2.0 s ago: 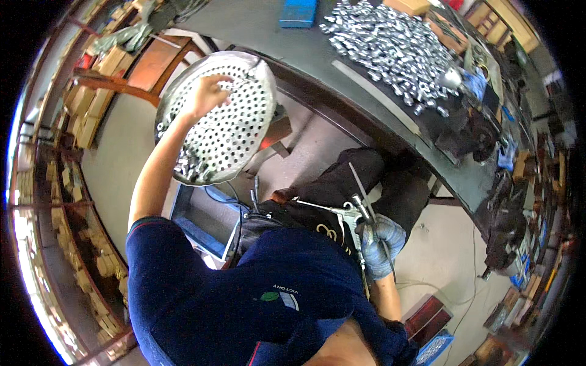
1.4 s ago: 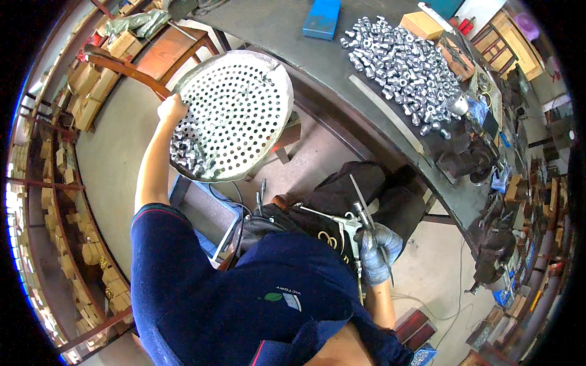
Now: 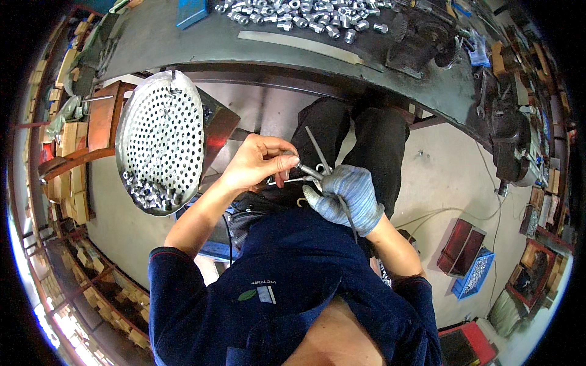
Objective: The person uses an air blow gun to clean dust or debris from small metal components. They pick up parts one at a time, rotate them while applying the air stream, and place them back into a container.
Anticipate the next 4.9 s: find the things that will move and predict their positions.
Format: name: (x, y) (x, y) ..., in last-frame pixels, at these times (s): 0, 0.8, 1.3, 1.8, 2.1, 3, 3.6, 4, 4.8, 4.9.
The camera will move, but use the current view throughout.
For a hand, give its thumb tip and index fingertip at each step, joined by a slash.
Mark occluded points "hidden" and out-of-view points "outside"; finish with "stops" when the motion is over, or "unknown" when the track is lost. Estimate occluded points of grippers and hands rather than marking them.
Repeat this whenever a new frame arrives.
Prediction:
slim metal file: (331, 178) (332, 193) (357, 177) (362, 181) (358, 178) (348, 180) (343, 184) (334, 181) (341, 200) (339, 200)
cylindrical metal thread gauge: (313, 173) (305, 190) (336, 172) (345, 177) (346, 177) (336, 175) (318, 177) (314, 175) (313, 196) (309, 194)
small silver metal fitting: (292, 162) (281, 140) (294, 95) (344, 7) hidden hidden hidden hidden hidden hidden
small silver metal fitting: hidden hidden hidden hidden hidden hidden (281, 157) (294, 164) (282, 142) (284, 145)
left hand: (295, 158)/(296, 157) (280, 146)/(286, 134) (299, 101)/(302, 88) (360, 19)/(356, 5) (261, 37)/(263, 26) (130, 169)/(127, 168) (269, 141)/(284, 152) (298, 159)/(298, 160) (280, 148)/(285, 135) (283, 150)/(288, 138)
right hand: (306, 193)/(331, 197) (309, 212)/(335, 218) (334, 193)/(345, 199) (341, 194)/(358, 206) (348, 192)/(356, 202) (337, 190)/(345, 199) (316, 202)/(342, 207) (305, 197)/(332, 200) (317, 223)/(346, 227) (311, 218)/(338, 222)

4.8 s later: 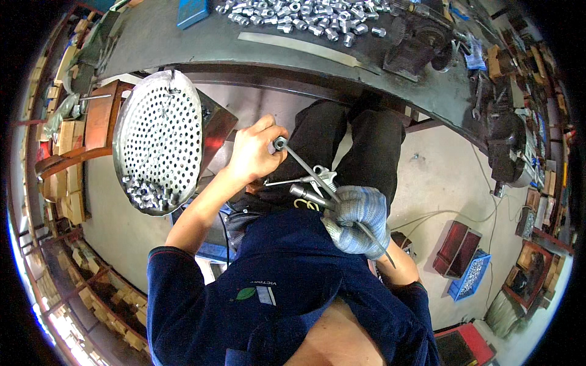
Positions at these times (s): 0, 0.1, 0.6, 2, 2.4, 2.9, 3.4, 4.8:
slim metal file: (339, 200) (337, 200) (355, 185) (346, 180) (345, 184) (336, 181) (341, 178) (326, 191)
cylindrical metal thread gauge: (311, 196) (307, 195) (334, 177) (334, 175) (331, 180) (309, 171) (317, 169) (296, 183)
small silver metal fitting: (280, 143) (282, 146) (306, 111) hidden hidden hidden hidden hidden
small silver metal fitting: hidden hidden hidden hidden (125, 147) (277, 151) (295, 152) (274, 125)
left hand: (278, 150)/(284, 136) (281, 151)/(286, 139) (305, 117)/(308, 106) (130, 179)/(127, 170) (135, 151)/(131, 144) (276, 167)/(280, 150) (297, 169)/(301, 149) (277, 136)/(277, 124)
right hand: (315, 223)/(344, 227) (309, 218)/(336, 222) (337, 200)/(349, 208) (338, 192)/(347, 201) (334, 195)/(343, 204) (309, 195)/(333, 201) (313, 188)/(337, 197) (301, 206)/(322, 211)

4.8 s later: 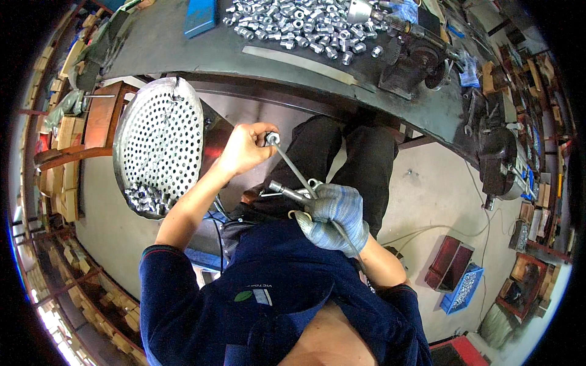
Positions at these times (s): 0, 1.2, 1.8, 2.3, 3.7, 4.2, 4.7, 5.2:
slim metal file: (320, 201) (379, 211) (366, 194) (351, 197) (328, 188) (343, 197) (318, 196) (335, 203)
cylindrical metal thread gauge: (291, 193) (366, 196) (358, 189) (343, 192) (308, 179) (320, 187) (291, 187) (314, 200)
small silver metal fitting: (272, 138) (337, 24) hidden hidden hidden hidden hidden hidden
small silver metal fitting: hidden hidden hidden hidden (288, 167) (277, 150) (286, 160) (295, 74)
left hand: (275, 148)/(275, 137) (341, 28)/(339, 24) (210, 73)/(214, 56) (134, 187)/(133, 178) (287, 164)/(290, 163) (280, 159)/(283, 146) (285, 165)/(290, 152) (307, 82)/(304, 75)
right hand: (295, 215)/(315, 220) (365, 207)/(363, 220) (364, 208)/(356, 215) (353, 208)/(351, 214) (303, 198)/(325, 205) (322, 202)/(341, 214) (295, 205)/(316, 214) (318, 214)/(336, 226)

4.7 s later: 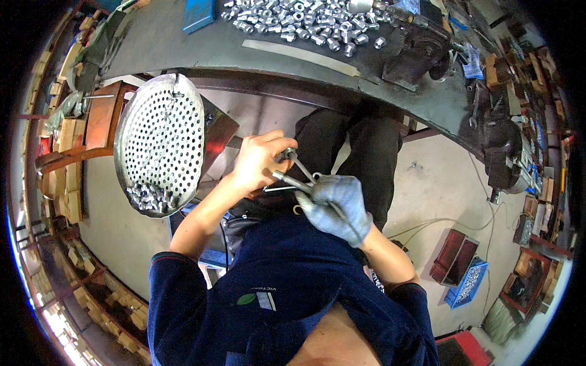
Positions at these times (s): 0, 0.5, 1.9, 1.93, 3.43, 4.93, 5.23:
slim metal file: (322, 190) (340, 198) (328, 194) (328, 195) (342, 188) (370, 187) (370, 194)
cylindrical metal thread gauge: (295, 182) (319, 194) (313, 190) (313, 190) (321, 179) (351, 176) (352, 185)
small silver metal fitting: (288, 154) (296, 67) hidden hidden hidden hidden hidden
small silver metal fitting: hidden hidden hidden hidden (300, 163) (293, 90) (314, 26)
left hand: (288, 159)/(292, 146) (308, 74)/(304, 68) (131, 191)/(133, 187) (131, 189)/(131, 186) (306, 168)/(311, 159) (291, 97)/(293, 87) (311, 36)/(315, 22)
right hand: (299, 200)/(321, 209) (323, 209)/(341, 221) (317, 207)/(326, 213) (317, 207)/(326, 212) (316, 193)/(334, 202) (347, 193)/(359, 206) (350, 199)/(366, 213)

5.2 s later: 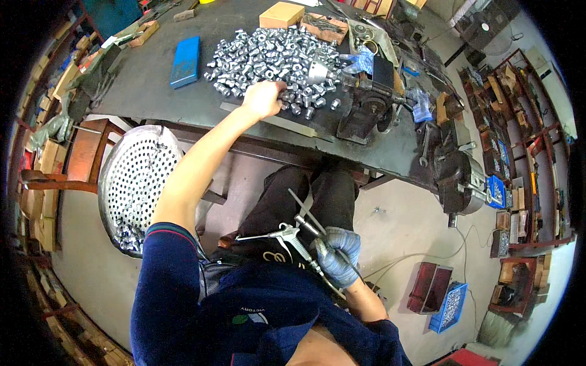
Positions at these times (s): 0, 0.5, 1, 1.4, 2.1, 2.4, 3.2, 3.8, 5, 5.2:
slim metal file: (327, 235) (313, 231) (306, 234) (304, 238) (294, 237) (295, 235) (289, 240) (313, 233) (300, 233) (296, 235)
cylindrical metal thread gauge: (311, 229) (303, 227) (297, 230) (291, 233) (273, 232) (276, 231) (264, 239) (293, 226) (287, 228) (281, 232)
small silver metal fitting: hidden hidden hidden (117, 217) (248, 223) (256, 220) (243, 206) (278, 99) hidden hidden
small silver metal fitting: hidden hidden hidden hidden hidden hidden hidden hidden (122, 204) (165, 193)
left hand: (277, 103)/(282, 89) (131, 178)/(134, 166) (119, 223)/(119, 218) (121, 219)/(117, 214) (246, 235)/(255, 220) (256, 233)/(266, 216) (244, 211)/(248, 200) (283, 111)/(283, 96) (127, 207)/(124, 198) (168, 200)/(168, 191)
right hand: (310, 241)/(325, 252) (310, 237)/(314, 248) (302, 240)/(308, 250) (296, 245)/(302, 252) (272, 250)/(295, 254) (273, 245)/(292, 249) (267, 256)/(286, 260) (297, 239)/(309, 249) (290, 240)/(300, 247) (284, 245)/(294, 247)

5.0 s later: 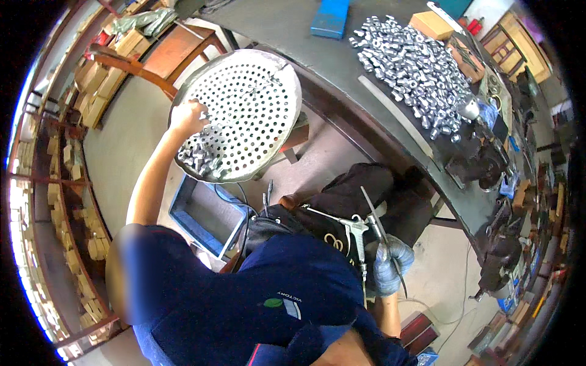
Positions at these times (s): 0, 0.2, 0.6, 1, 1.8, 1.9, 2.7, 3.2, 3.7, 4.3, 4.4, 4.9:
slim metal file: (385, 240) (382, 239) (389, 240) (380, 234) (391, 238) (387, 244) (373, 240) (384, 239) (395, 247) (387, 245) (385, 247) (388, 242)
cylindrical metal thread gauge: (376, 229) (370, 230) (375, 225) (366, 222) (378, 223) (369, 231) (355, 228) (369, 227) (384, 238) (375, 236) (373, 237) (379, 237)
small silver metal fitting: (202, 115) (268, 129) (353, 197) (359, 204) (346, 168) (340, 166) (335, 156) (358, 168) hidden hidden hidden hidden
left hand: (206, 121)/(208, 111) (269, 138)/(272, 128) (354, 182)/(355, 201) (364, 206)/(362, 208) (349, 180)/(356, 171) (342, 173)/(350, 165) (338, 166)/(341, 159) (358, 173)/(364, 164) (432, 96)/(433, 88) (466, 349)/(481, 350) (454, 353)/(468, 354) (464, 349)/(474, 340)
right hand: (376, 242)/(376, 251) (368, 243)/(373, 249) (366, 243)/(381, 254) (359, 233)/(371, 247) (372, 237)/(381, 253) (365, 250)/(378, 261) (345, 248)/(363, 257) (368, 243)/(374, 252) (382, 251)/(379, 258) (378, 251)/(381, 259) (377, 251)/(380, 258) (382, 253)/(380, 262)

